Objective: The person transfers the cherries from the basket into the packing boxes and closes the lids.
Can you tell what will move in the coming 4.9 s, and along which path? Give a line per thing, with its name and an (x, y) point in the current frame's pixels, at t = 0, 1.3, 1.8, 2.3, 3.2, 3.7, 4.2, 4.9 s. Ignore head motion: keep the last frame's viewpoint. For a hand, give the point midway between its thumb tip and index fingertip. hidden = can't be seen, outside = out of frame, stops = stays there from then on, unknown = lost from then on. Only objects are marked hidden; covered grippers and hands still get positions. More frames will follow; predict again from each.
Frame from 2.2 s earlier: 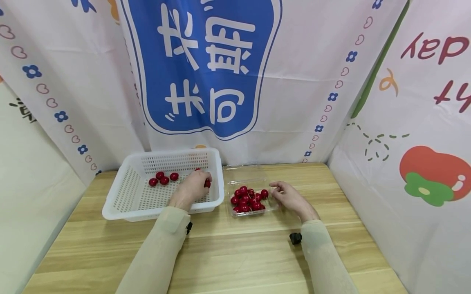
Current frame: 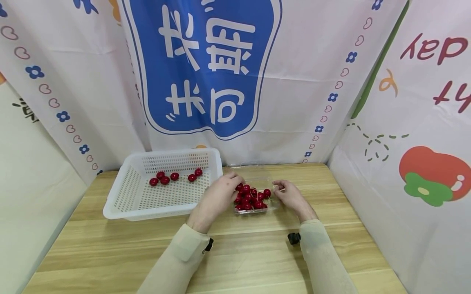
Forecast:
red cherry: (192, 177) hidden hidden hidden (195, 186) (195, 180) (202, 177) (223, 181)
left hand: (235, 188) (213, 175) (198, 176) (193, 181) (189, 190) (194, 182) (200, 177) (220, 181)

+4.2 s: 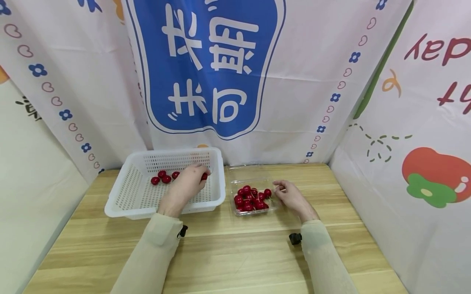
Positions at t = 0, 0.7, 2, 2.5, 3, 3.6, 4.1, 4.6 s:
red cherry: (204, 176) (225, 180) (236, 191) stops
left hand: (201, 177) (222, 180) (230, 179) (208, 172) (185, 173) (166, 176) (157, 186) (157, 191)

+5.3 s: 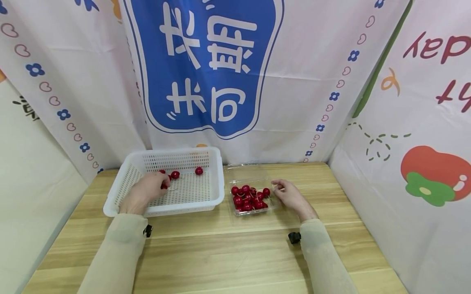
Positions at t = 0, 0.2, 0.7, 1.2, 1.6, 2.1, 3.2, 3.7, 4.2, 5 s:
white plastic basket: (165, 182) (165, 182) (165, 182) (165, 182) (165, 182) (165, 182) (165, 182) (162, 182) (160, 183) (162, 192)
red cherry: (163, 186) (168, 185) (186, 180) (204, 178) (221, 180) (241, 185) hidden hidden hidden hidden
red cherry: (199, 171) (199, 171) (199, 171) (199, 171) (199, 171) (199, 171) (199, 171) (199, 171) (199, 178) (203, 188)
left hand: (161, 190) (167, 188) (186, 182) (203, 179) (219, 180) (237, 186) (247, 183) (215, 184) (207, 196) (206, 202)

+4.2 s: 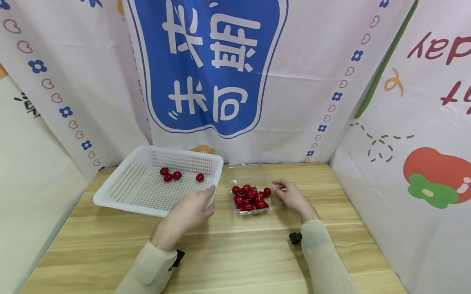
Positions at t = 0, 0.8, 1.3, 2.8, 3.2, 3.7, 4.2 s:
white plastic basket: (161, 181) (163, 191) (167, 184) stops
red cherry: (200, 177) (204, 187) (206, 185) (204, 197) (206, 193) (215, 183) hidden
left hand: (208, 195) (207, 202) (203, 193) (194, 203) (198, 197) (209, 185) (232, 184)

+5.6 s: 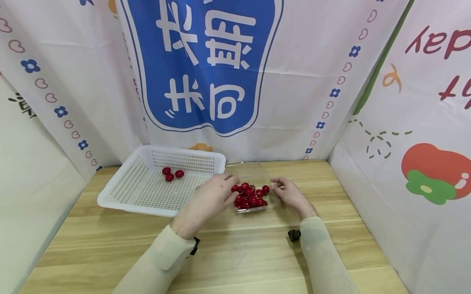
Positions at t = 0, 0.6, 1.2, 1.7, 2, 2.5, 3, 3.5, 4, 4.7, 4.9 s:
red cherry: (179, 173) hidden hidden (181, 173) (180, 180) (194, 179) (200, 176) (218, 180) (233, 190) hidden hidden
left hand: (233, 189) (199, 176) (179, 174) (173, 177) (170, 182) (185, 183) (192, 181) (212, 181) (226, 190) (225, 189) (211, 191)

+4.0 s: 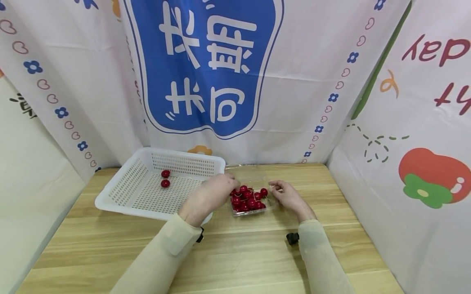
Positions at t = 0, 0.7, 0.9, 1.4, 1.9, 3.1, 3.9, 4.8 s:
white plastic basket: (162, 185) (162, 185) (162, 185) (168, 195) (163, 200) (163, 195) (162, 186) (162, 182)
red cherry: (166, 174) (166, 174) (166, 174) (182, 179) (190, 184) (199, 198) hidden (188, 200)
red cherry: (166, 183) (166, 183) (166, 183) (175, 188) (179, 189) (192, 190) (187, 198) (192, 194)
left hand: (226, 192) (224, 191) (210, 193) (190, 231) (137, 247) (175, 228) (134, 219) (184, 195)

